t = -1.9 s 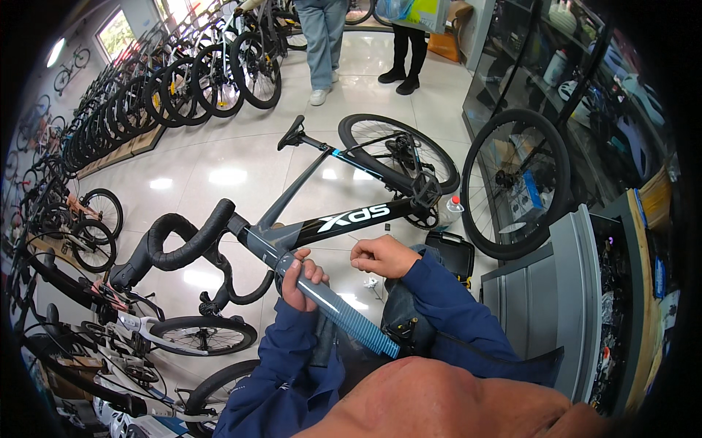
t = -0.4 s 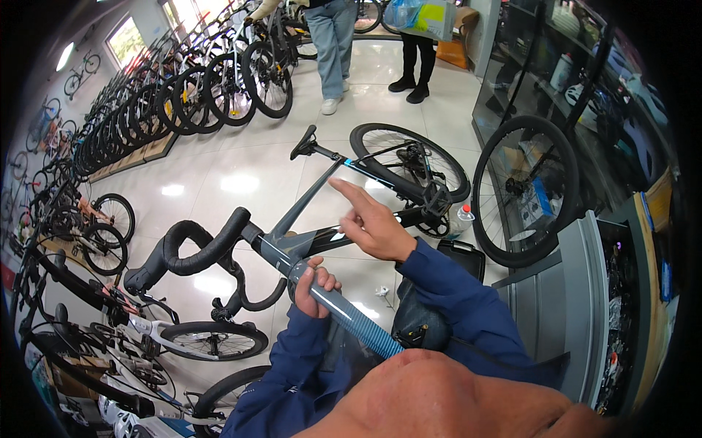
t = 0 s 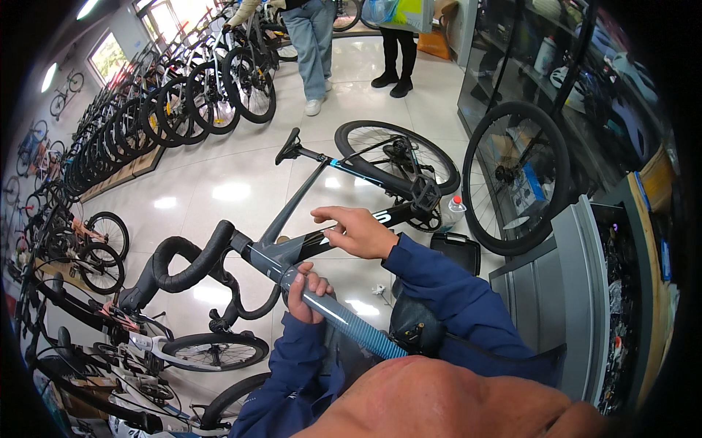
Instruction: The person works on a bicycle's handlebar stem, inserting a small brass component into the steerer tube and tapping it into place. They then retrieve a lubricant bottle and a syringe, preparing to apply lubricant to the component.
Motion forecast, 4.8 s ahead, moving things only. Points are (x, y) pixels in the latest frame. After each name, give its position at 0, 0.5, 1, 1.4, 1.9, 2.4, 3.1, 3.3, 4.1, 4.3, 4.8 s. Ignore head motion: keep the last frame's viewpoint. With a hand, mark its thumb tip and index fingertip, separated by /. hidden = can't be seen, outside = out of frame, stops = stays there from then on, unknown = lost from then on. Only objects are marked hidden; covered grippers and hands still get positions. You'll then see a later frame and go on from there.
grey and black XDS road bicycle: (318, 238) (323, 238) (327, 235) stops
right hand: (330, 234)/(316, 212) (327, 245)/(322, 239) (330, 251)/(325, 246) (330, 252)/(326, 247) (323, 255)/(312, 243) (342, 274)/(337, 261) (342, 275)/(339, 261) (342, 275)/(339, 261) (342, 272)/(339, 259) (345, 272)/(341, 260) (374, 301)/(368, 291)

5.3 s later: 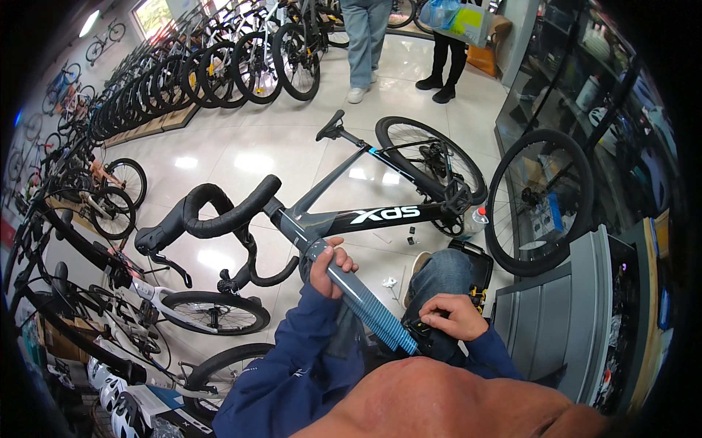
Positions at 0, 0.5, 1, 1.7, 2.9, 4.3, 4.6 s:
right hand: (427, 319)/(425, 314) (435, 325)/(430, 318) (433, 309)/(426, 288) (433, 239)/(428, 237) (392, 254)/(387, 240) (398, 245)/(396, 239) unknown

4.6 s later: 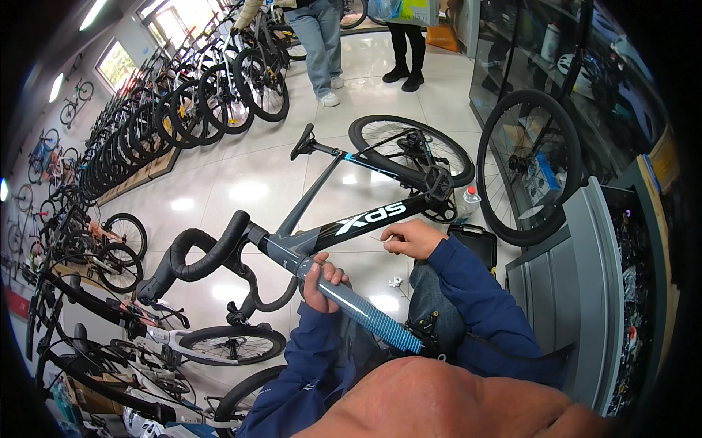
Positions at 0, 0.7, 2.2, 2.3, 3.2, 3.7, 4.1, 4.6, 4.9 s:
left hand: (312, 265)/(325, 255) (308, 265)/(322, 254) (295, 239)/(310, 229) (296, 239)/(311, 229) (303, 255)/(318, 245) (303, 256)/(319, 247) (303, 258)/(319, 249) stops

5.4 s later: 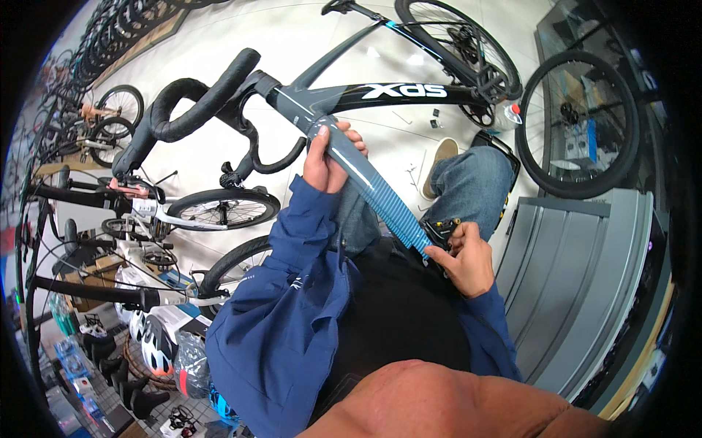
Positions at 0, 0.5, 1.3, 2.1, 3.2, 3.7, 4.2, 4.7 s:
grey and black XDS road bicycle: (381, 91) (382, 91) (383, 35) (395, 29) (393, 43) (395, 44) (397, 43) (405, 40)
left hand: (320, 128)/(346, 124) (253, 88)/(279, 81) (266, 3)/(273, 5) outside (354, 32)/(351, 22) (356, 38)/(356, 25) (358, 38)/(363, 22) (362, 38)/(363, 23)
right hand: (428, 250)/(456, 236) (417, 267)/(449, 246) (403, 201)/(421, 189) (340, 132)/(354, 125) (461, 86)/(467, 84) (468, 82)/(475, 76) (476, 80)/(480, 74) (477, 81)/(480, 76)

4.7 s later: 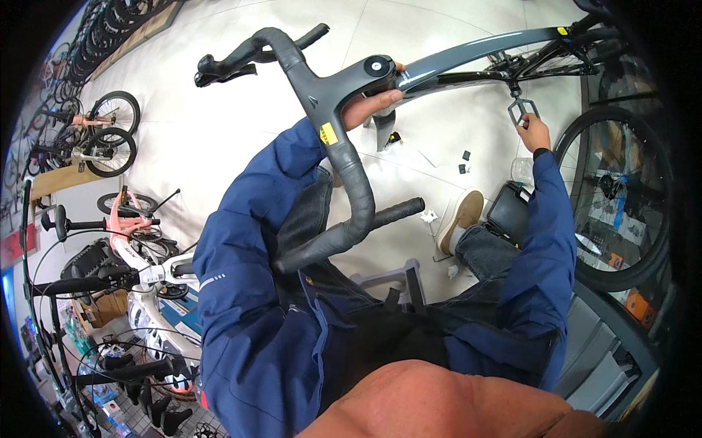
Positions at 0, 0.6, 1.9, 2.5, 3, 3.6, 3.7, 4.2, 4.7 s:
left hand: (399, 96)/(403, 68) (317, 124)/(321, 107) (418, 200)/(419, 190) (396, 211)/(395, 198) (393, 199)/(394, 193) (362, 202)/(363, 196) (364, 205)/(364, 199) (372, 207)/(369, 202) (374, 205)/(370, 202)
right hand: (519, 126)/(523, 119) (522, 175)/(528, 163) outside (495, 382)/(507, 380) outside unknown

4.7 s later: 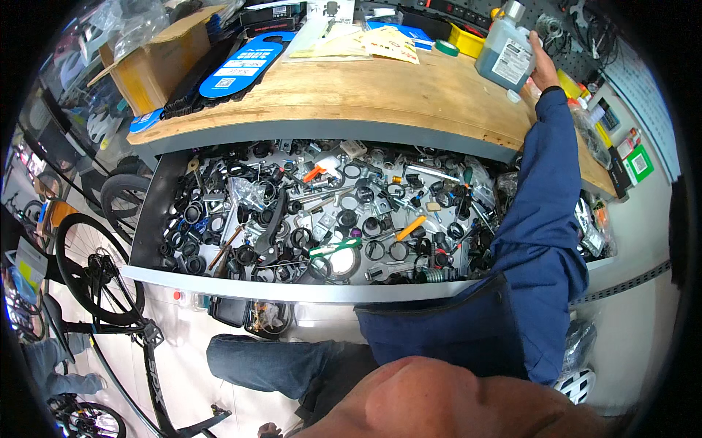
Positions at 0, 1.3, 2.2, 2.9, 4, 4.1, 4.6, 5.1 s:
translucent bottle of blue lubricant with metal cup top: (507, 54) (162, 305) (201, 355) (227, 358) (215, 344) (213, 344) (207, 349) (168, 353)
left hand: (270, 412)/(271, 413) (226, 412)/(217, 407) (215, 384)/(183, 376) (234, 372)/(202, 365) (225, 360)/(197, 358) (224, 360)/(196, 359) (219, 362)/(190, 362) (178, 372)/(157, 378)

